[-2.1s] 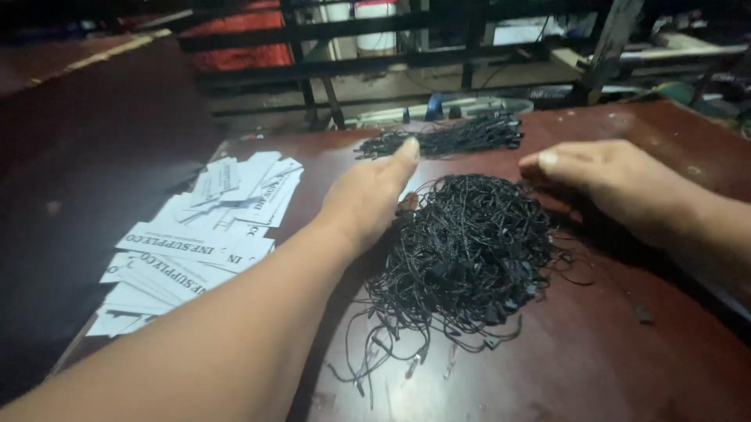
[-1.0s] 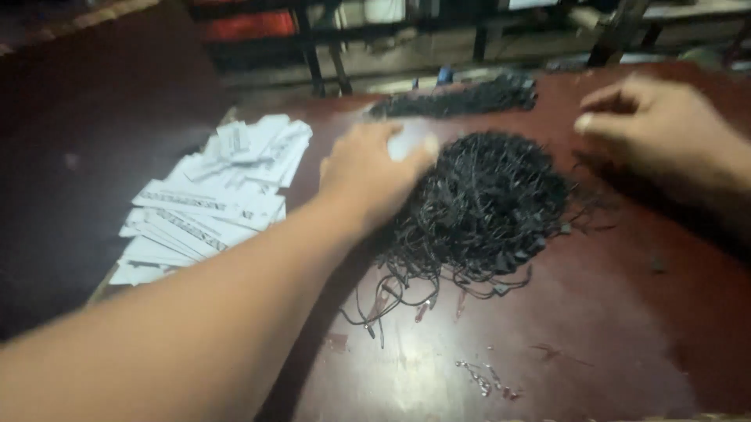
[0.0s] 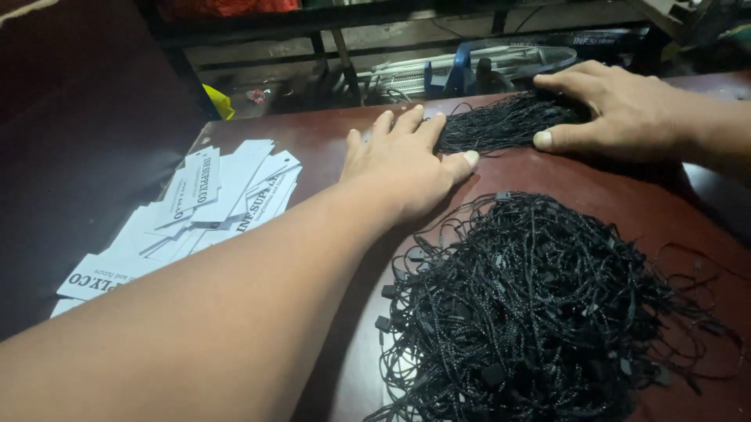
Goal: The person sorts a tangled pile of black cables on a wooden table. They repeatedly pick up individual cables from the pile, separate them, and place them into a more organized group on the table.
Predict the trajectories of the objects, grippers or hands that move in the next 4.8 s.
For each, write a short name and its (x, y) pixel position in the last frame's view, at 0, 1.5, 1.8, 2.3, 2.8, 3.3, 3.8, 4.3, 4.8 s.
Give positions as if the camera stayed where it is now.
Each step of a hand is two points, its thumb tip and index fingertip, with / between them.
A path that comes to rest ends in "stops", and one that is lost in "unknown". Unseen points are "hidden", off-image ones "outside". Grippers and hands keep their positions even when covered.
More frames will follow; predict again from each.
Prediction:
tangled pile of black cables: (528, 314) (528, 314) (528, 314) (554, 336) (552, 330) (540, 315) (544, 329) (550, 349) (554, 320)
left hand: (475, 150)/(441, 114) (509, 330)/(440, 230) (497, 353)/(440, 257) (509, 365)/(446, 303) (498, 389)/(437, 339) (461, 341)/(437, 321) (501, 389)/(432, 335) outside/(444, 312) (469, 266)/(427, 307)
right hand: (537, 139)/(536, 75) (668, 278)/(632, 231) (677, 297)/(661, 287) (663, 310)/(681, 310) (658, 341)/(672, 346) (653, 330)/(672, 337) (668, 339)/(678, 340) (677, 320)/(661, 282) (664, 303)/(664, 304)

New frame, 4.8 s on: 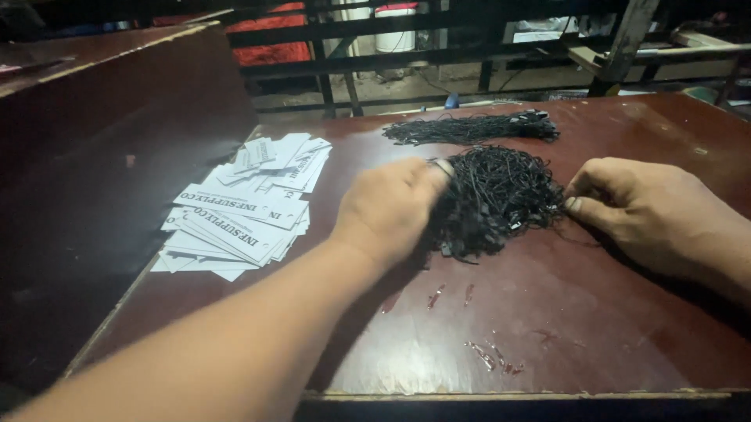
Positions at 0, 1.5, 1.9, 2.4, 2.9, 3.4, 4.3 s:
thin black cable with plastic clasp: hidden hidden hidden (587, 199) (601, 193) (601, 192) (591, 152)
left hand: (444, 165)/(420, 205) (483, 270)/(437, 202) (467, 255)/(434, 202) (460, 250)/(430, 203) (458, 246)/(429, 203) stops
right hand: (571, 205)/(574, 211) (585, 215)/(587, 223) (586, 215)/(587, 225) (606, 185)/(606, 208) (630, 167)/(618, 166) (623, 174)/(617, 168) (583, 125)/(579, 124)

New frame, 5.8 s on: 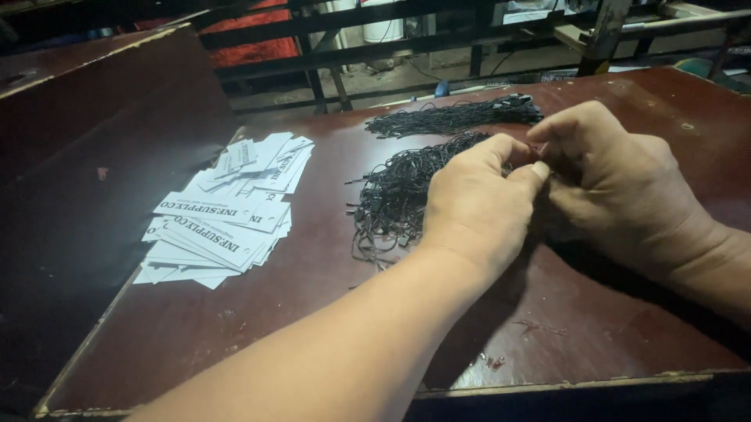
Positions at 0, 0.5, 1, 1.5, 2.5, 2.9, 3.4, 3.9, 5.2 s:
thin black cable with plastic clasp: (543, 166) (546, 167) (549, 167) (552, 168) (527, 128) (491, 137) (490, 147) (479, 152) (482, 160)
left hand: (539, 170)/(544, 168) (421, 147)/(433, 156) (543, 157)/(539, 164) (546, 179)/(531, 139) (468, 151)/(471, 167) (409, 144)/(409, 172) (397, 162)/(398, 186) (370, 154)/(374, 179) (388, 165)/(388, 192)
right hand: (534, 185)/(541, 138) (597, 161)/(564, 127) (535, 185)/(539, 184) (553, 145)/(538, 158) (601, 116)/(590, 108) (575, 120)/(565, 126) (573, 133)/(560, 123) (582, 125)/(587, 127) (575, 137)/(571, 145)

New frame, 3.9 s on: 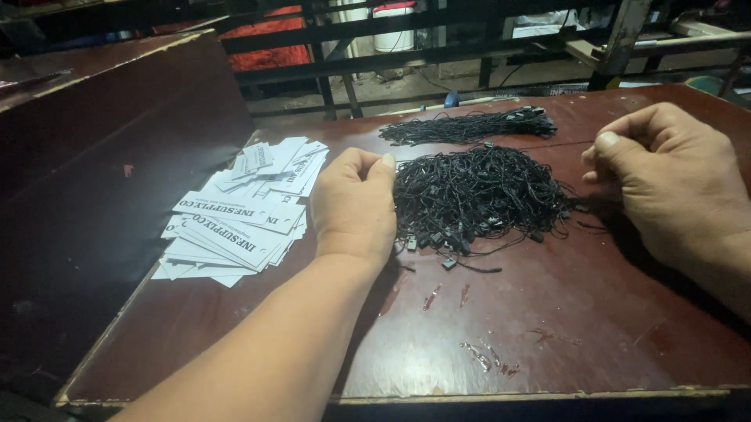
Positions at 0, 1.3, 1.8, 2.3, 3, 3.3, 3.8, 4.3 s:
thin black cable with plastic clasp: (493, 162) (495, 170) (495, 173) (478, 177) (472, 156) (472, 159) (469, 138) (476, 133)
left hand: (386, 160)/(390, 184) (403, 172)/(402, 198) (402, 172)/(402, 198) (402, 172)/(402, 197) (373, 149)/(371, 188) (369, 147)/(367, 185) (379, 135)/(380, 154) (393, 131)/(401, 143)
right hand: (595, 139)/(601, 141) (588, 150)/(584, 157) (580, 152)/(578, 163) (545, 178)/(540, 190) (578, 145)/(578, 155) (574, 147)/(576, 158) (557, 125)/(563, 131) (556, 122)/(557, 137)

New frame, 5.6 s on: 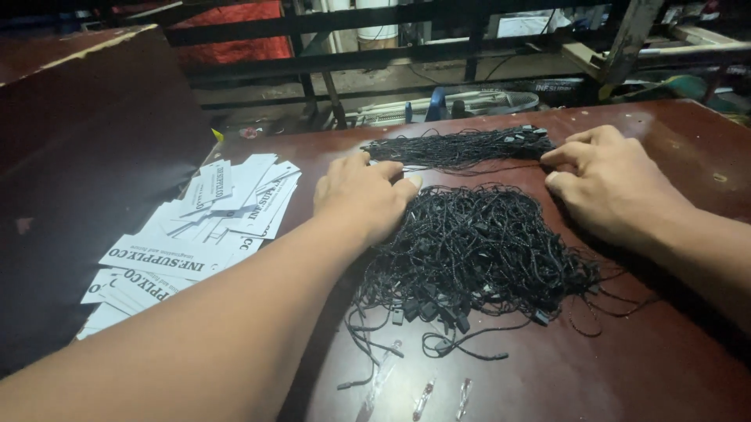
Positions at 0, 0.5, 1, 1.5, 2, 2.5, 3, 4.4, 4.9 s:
tangled pile of black cables: (469, 256) (469, 256) (481, 260) (481, 263) (491, 282) (444, 314) (463, 312) (494, 284) (494, 284)
thin black cable with plastic clasp: hidden hidden hidden hidden hidden (445, 253) (464, 250) (487, 216) (506, 196)
left hand: (414, 173)/(400, 165) (371, 136)/(376, 151) (437, 216)/(410, 202) (378, 219)/(394, 211) (396, 213)/(415, 220) (430, 243)/(433, 227) (446, 262)/(458, 254) (452, 234)/(439, 252) (410, 221)/(408, 244)
right hand: (551, 171)/(541, 164) (566, 163)/(554, 160) (552, 227)/(547, 224) (582, 207)/(568, 195) (556, 194)/(549, 181) (458, 268)/(463, 250) (479, 247)/(483, 253) (526, 210)/(528, 209) (596, 171)/(601, 170)

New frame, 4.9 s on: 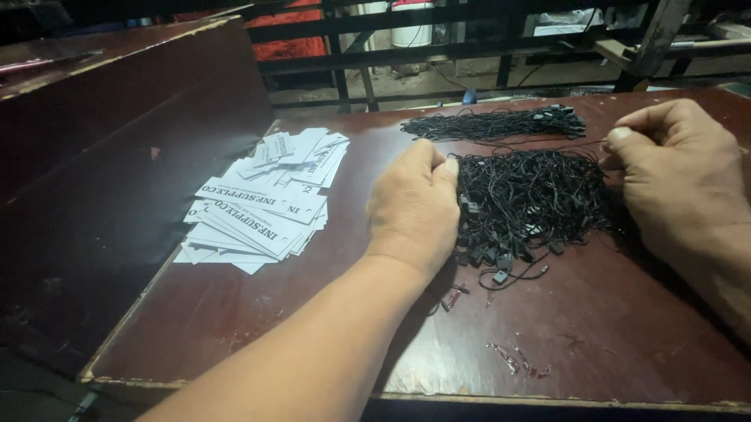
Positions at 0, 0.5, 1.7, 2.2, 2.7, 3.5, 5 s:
left hand: (447, 164)/(445, 184) (442, 166)/(438, 188) (419, 154)/(424, 182) (408, 159)/(404, 188) (413, 165)/(415, 185) (413, 161)/(415, 185) (404, 155)/(408, 182)
right hand: (612, 130)/(617, 129) (607, 140)/(603, 148) (629, 124)/(635, 125) (623, 124)/(626, 131) (622, 128)/(626, 132) (624, 126)/(628, 129) (627, 127)/(630, 124)

